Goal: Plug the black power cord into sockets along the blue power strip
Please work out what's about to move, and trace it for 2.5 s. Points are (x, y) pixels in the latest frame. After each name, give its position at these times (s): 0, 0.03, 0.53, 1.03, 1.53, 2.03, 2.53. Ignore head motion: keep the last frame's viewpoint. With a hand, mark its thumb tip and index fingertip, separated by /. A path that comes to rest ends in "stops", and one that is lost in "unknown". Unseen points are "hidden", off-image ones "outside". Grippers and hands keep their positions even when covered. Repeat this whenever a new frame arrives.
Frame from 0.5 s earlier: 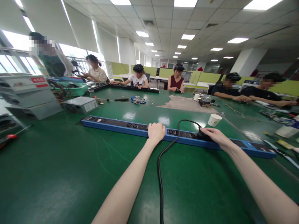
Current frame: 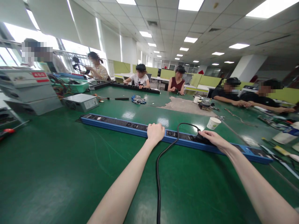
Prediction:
black power cord with plug: (166, 149) (166, 149) (171, 149) (185, 153) (177, 160) (195, 159) (190, 159)
right hand: (200, 133)/(199, 137) (200, 133)/(199, 137) (207, 126)/(204, 129) (223, 136)/(223, 141) (239, 134)/(230, 131) (225, 142)/(224, 136) (220, 144)/(220, 142)

